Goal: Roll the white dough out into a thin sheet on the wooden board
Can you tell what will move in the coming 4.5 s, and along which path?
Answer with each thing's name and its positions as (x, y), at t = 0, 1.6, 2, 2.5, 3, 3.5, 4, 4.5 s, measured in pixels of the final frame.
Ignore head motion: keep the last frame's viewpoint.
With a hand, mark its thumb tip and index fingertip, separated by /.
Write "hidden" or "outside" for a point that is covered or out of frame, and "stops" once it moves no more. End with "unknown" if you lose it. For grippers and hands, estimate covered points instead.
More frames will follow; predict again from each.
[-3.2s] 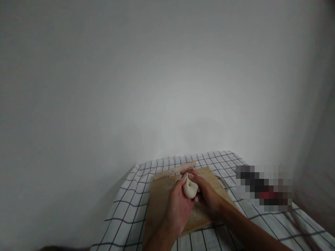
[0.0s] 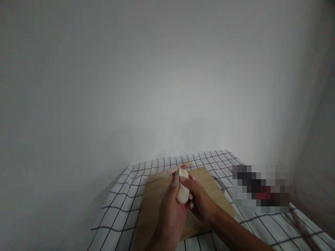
white dough ball: (183, 188) (171, 189) (170, 192) (175, 196) (181, 198) (184, 192) (183, 203) hidden
left hand: (180, 177)/(185, 167) (172, 174)/(173, 172) (168, 173)/(173, 174) (177, 178)/(180, 182) (181, 181)/(183, 180) (188, 182)/(184, 177) (191, 187)/(191, 179) (190, 188)/(191, 188)
right hand: (182, 177)/(179, 183) (184, 179)/(176, 175) (171, 215)/(175, 173) (172, 219)/(173, 175) (186, 187)/(178, 171) (195, 168)/(188, 166) (194, 168)/(189, 166) (195, 166)/(189, 169)

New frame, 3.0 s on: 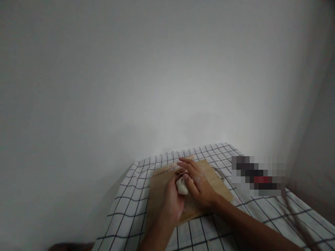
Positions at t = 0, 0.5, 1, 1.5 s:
left hand: (182, 172)/(184, 172) (188, 173)/(184, 168) (192, 177)/(191, 170) (190, 179)/(192, 179)
right hand: (186, 176)/(178, 164) (194, 160)/(188, 159) (194, 160)/(189, 159) (194, 159)/(189, 162)

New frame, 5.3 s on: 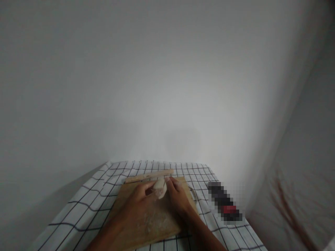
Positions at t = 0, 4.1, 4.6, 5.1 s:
white dough ball: (161, 187) (152, 211) (162, 196) (160, 203)
right hand: (168, 179)/(162, 186) (171, 184)/(160, 177) (178, 182)/(165, 178) (182, 181)/(170, 177)

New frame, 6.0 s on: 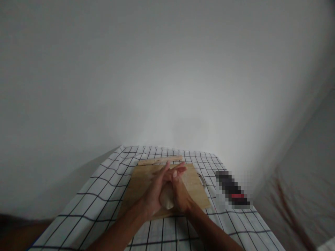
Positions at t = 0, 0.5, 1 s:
left hand: (171, 163)/(183, 168) (175, 169)/(178, 173) (163, 164)/(168, 168)
right hand: (173, 172)/(157, 175) (173, 167)/(154, 178) (166, 177)/(157, 167)

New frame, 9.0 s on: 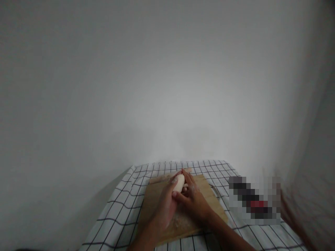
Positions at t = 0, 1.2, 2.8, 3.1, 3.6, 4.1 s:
white dough ball: (179, 184) (176, 193) (184, 202) (184, 202) (181, 186) (188, 199)
left hand: (179, 179)/(183, 174) (177, 182)/(181, 184) (187, 189)/(189, 192) (185, 191)/(186, 192) (188, 190)/(184, 178) (189, 191)/(190, 184)
right hand: (176, 194)/(181, 170) (179, 189)/(176, 177) unknown

